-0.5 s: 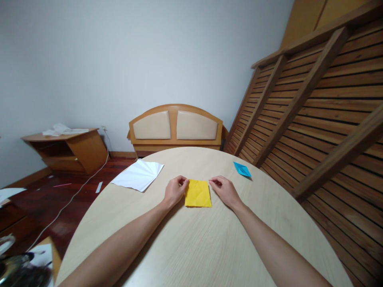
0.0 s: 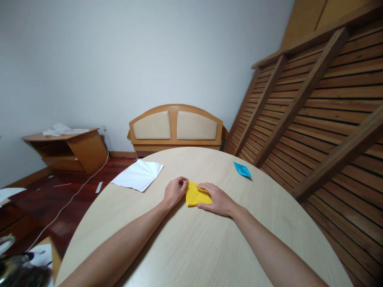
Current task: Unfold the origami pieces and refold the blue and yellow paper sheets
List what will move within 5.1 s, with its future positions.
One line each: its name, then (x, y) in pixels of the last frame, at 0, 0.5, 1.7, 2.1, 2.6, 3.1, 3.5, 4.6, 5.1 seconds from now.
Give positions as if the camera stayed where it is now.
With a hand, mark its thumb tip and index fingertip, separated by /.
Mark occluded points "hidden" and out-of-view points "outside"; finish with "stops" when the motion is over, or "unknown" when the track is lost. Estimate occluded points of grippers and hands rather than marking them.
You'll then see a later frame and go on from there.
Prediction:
left hand: (186, 181)/(188, 182) (188, 185)/(193, 182) (192, 187)/(194, 186) (192, 188)/(196, 186) (190, 188)/(193, 187) (192, 187)/(194, 178) (194, 188)/(197, 183) stops
right hand: (199, 207)/(195, 189) (207, 185)/(205, 188) (213, 178)/(214, 176) (214, 178)/(213, 175) (214, 179)/(214, 177) (215, 178)/(215, 174) stops

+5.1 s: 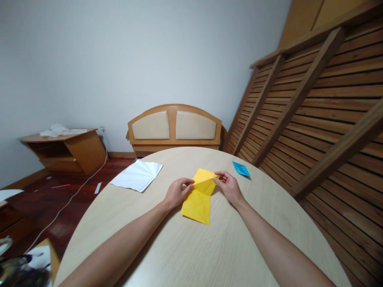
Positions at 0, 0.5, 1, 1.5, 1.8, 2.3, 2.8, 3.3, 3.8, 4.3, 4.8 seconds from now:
yellow origami paper: (200, 196) (199, 199) (199, 201) (200, 203) (200, 200) (200, 199) (201, 195) (199, 184) (197, 185) (197, 187) (198, 188)
left hand: (192, 186)/(195, 183) (192, 186)/(195, 186) (192, 187)/(195, 186) (195, 187)/(198, 185) (193, 186)/(196, 186) (190, 185)/(195, 184) (190, 185)/(195, 184) (188, 186)/(192, 182) (190, 188)/(193, 188) (192, 193)/(194, 184) (193, 194)/(196, 184)
right hand: (213, 178)/(214, 174) (211, 180)/(210, 179) (207, 182)/(206, 182) (201, 186)/(200, 186) (207, 181)/(207, 182) (217, 174)/(216, 175) (220, 173)/(217, 173) (200, 202)/(197, 185) (204, 198)/(197, 192) (206, 199)/(198, 195) (208, 200)/(199, 195)

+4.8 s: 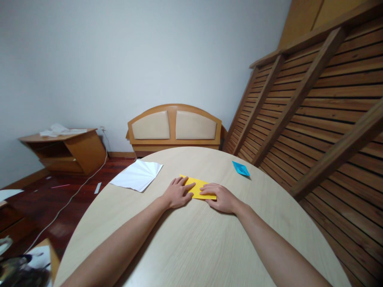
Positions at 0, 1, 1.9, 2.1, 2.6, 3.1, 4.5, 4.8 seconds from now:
yellow origami paper: (197, 188) (199, 189) (200, 191) (199, 192) (201, 193) (202, 191) (201, 200) (204, 200)
left hand: (193, 194)/(196, 184) (193, 199)/(194, 183) (196, 202)/(202, 194) (196, 200)/(202, 193) (196, 200)/(202, 193) (196, 200)/(201, 193) (196, 196)/(198, 196) (196, 197)/(200, 195)
right hand: (208, 200)/(199, 195) (207, 188)/(206, 186) (206, 190)/(202, 190) (203, 193)/(200, 189) (199, 203)/(198, 186) (203, 192)/(204, 182) (204, 191)/(202, 190) (204, 190)/(201, 188)

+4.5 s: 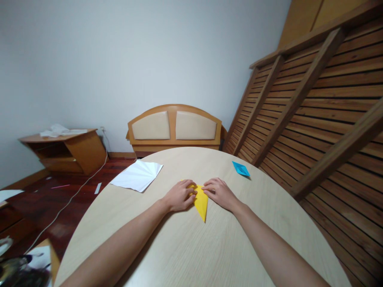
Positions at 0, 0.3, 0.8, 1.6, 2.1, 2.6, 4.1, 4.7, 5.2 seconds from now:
yellow origami paper: (201, 200) (204, 200) (204, 199) (203, 201) (201, 198) (199, 196) (203, 195) (202, 193) (202, 190)
left hand: (196, 197)/(198, 196) (196, 197)/(199, 196) (197, 198)/(203, 193) (198, 197)/(203, 193) (196, 195)/(199, 191) (195, 195)/(196, 189) (195, 197)/(202, 193) (195, 194)/(198, 190) (191, 193)/(187, 196)
right hand: (204, 191)/(201, 191) (203, 190)/(201, 189) (204, 191)/(200, 187) (202, 195)/(196, 188) (203, 195)/(196, 192) (204, 197)/(196, 193) (201, 203)/(196, 185) (200, 202)/(198, 184) (203, 199)/(204, 182)

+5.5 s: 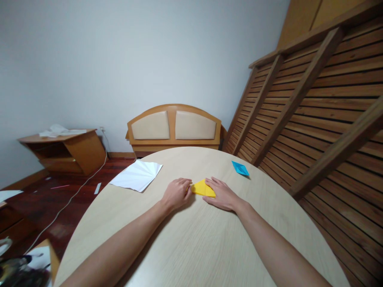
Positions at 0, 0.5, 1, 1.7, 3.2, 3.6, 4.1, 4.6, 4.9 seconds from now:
left hand: (192, 188)/(193, 187) (197, 198)/(202, 187) (195, 198)/(196, 187) (197, 200)/(196, 187) (194, 197)/(196, 188) (193, 196)/(197, 189) (194, 196)/(197, 193) stops
right hand: (203, 198)/(203, 182) (201, 203)/(198, 184) (207, 206)/(199, 196) (203, 199)/(202, 194) (206, 196)/(203, 190) (206, 194)/(203, 191) (206, 191)/(204, 194) stops

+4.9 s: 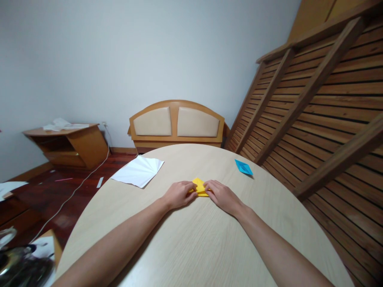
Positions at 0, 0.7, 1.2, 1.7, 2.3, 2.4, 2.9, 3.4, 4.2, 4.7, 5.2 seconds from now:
yellow origami paper: (200, 188) (201, 190) (202, 192) (204, 192) (205, 193) (205, 193) (208, 192) (209, 192) (208, 195) (202, 192) (201, 192)
left hand: (197, 194)/(197, 191) (198, 191)/(199, 192) (200, 190)/(199, 190) (195, 186)/(198, 180) (196, 187)/(200, 185) (196, 187)/(200, 186) (198, 190)/(205, 187) (201, 196)/(207, 191) (199, 195)/(205, 192) (196, 195)/(201, 187) (202, 207)/(201, 184)
right hand: (207, 191)/(204, 193) (205, 192)/(203, 191) (206, 189)/(203, 190) (212, 183)/(209, 183) (211, 182)/(209, 180) (211, 183)/(209, 180) (212, 181)/(210, 180) (214, 180)/(211, 180) (211, 183)/(208, 183) (204, 197)/(199, 189) (202, 200)/(200, 189)

